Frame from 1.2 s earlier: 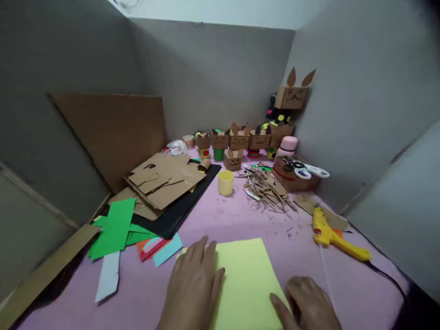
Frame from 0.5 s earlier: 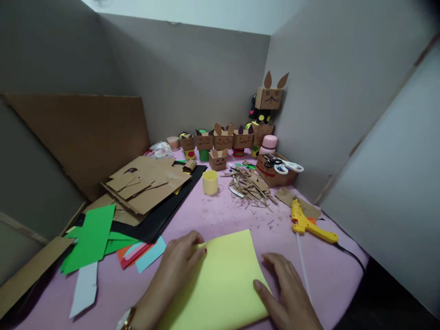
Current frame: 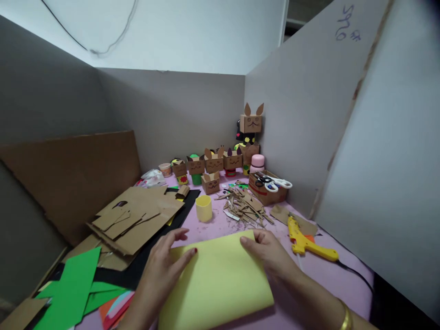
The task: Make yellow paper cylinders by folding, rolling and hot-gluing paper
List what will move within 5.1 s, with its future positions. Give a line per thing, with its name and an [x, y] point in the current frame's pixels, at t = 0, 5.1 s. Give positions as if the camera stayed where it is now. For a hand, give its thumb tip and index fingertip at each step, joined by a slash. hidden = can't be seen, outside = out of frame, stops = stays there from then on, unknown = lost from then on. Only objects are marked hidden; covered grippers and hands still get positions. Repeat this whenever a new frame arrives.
yellow paper sheet: [217, 280] [224, 268]
right hand: [240, 239]/[239, 247] [253, 233]/[251, 239]

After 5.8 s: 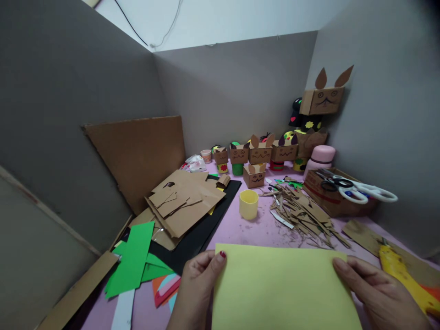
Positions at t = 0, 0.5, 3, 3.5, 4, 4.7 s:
yellow paper sheet: [282, 291] [282, 291] [278, 265] [277, 289] outside outside
right hand: [331, 264]/[325, 263] [329, 267]/[324, 262] [336, 247]/[328, 258] [326, 248]/[332, 267] [337, 317]/outside [337, 317]/outside

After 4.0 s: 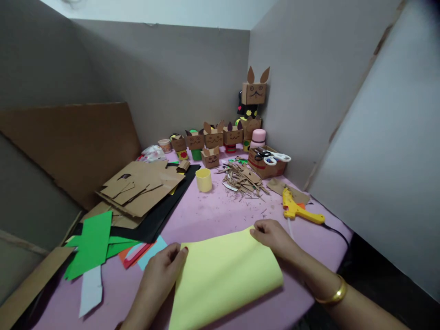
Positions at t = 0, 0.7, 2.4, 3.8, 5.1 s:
yellow paper sheet: [225, 273] [227, 280] [236, 261] [219, 285] [222, 277]
left hand: [190, 248]/[184, 263] [186, 254]/[186, 255] [231, 289]/[229, 250] outside/[192, 290] [212, 272]/[198, 246]
right hand: [251, 233]/[264, 240] [254, 236]/[260, 240] [191, 294]/[204, 248] [248, 273]/[246, 244] [225, 268]/[231, 236]

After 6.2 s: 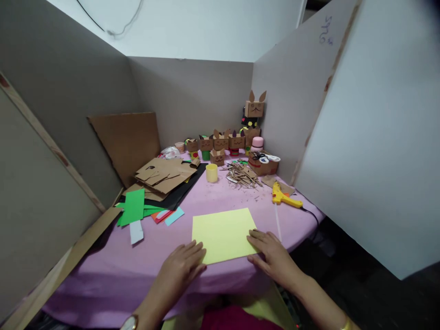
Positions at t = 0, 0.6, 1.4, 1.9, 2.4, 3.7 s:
yellow paper sheet: [224, 235] [226, 234] [228, 249] [229, 244] [228, 237] [226, 232]
left hand: [202, 266]/[206, 253] [193, 201]/[193, 203] [215, 241]/[210, 223] [211, 281]/[218, 256] [205, 259]/[211, 260] [201, 239]/[196, 236]
right hand: [250, 257]/[246, 238] [248, 201]/[245, 203] [238, 235]/[243, 217] [258, 275]/[247, 247] [259, 249]/[255, 252] [253, 223]/[252, 219]

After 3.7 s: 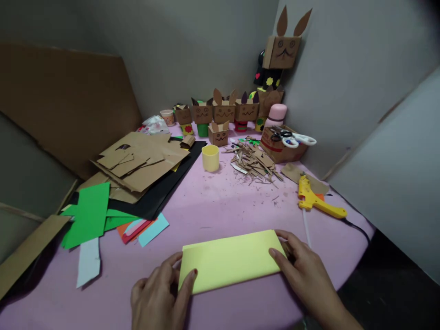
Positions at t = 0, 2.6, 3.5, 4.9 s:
yellow paper sheet: [231, 259] [233, 264] [234, 263] [224, 253]
right hand: [274, 249]/[271, 236] [271, 250]/[270, 252] [272, 255]/[271, 254] [274, 240]/[268, 249]

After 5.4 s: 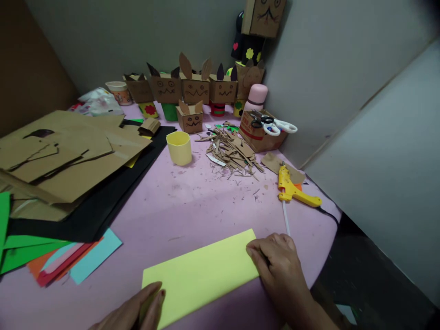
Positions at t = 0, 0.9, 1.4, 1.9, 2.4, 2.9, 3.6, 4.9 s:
yellow paper sheet: [201, 275] [209, 268] [204, 281] [208, 294] [206, 300] [206, 293] [205, 278] [116, 246]
right hand: [255, 247]/[249, 257] [253, 248]/[247, 244] [246, 277]/[232, 262] outside/[248, 273] outside/[240, 281] outside/[261, 271] [227, 294]/[240, 238] [261, 291]/[259, 247]

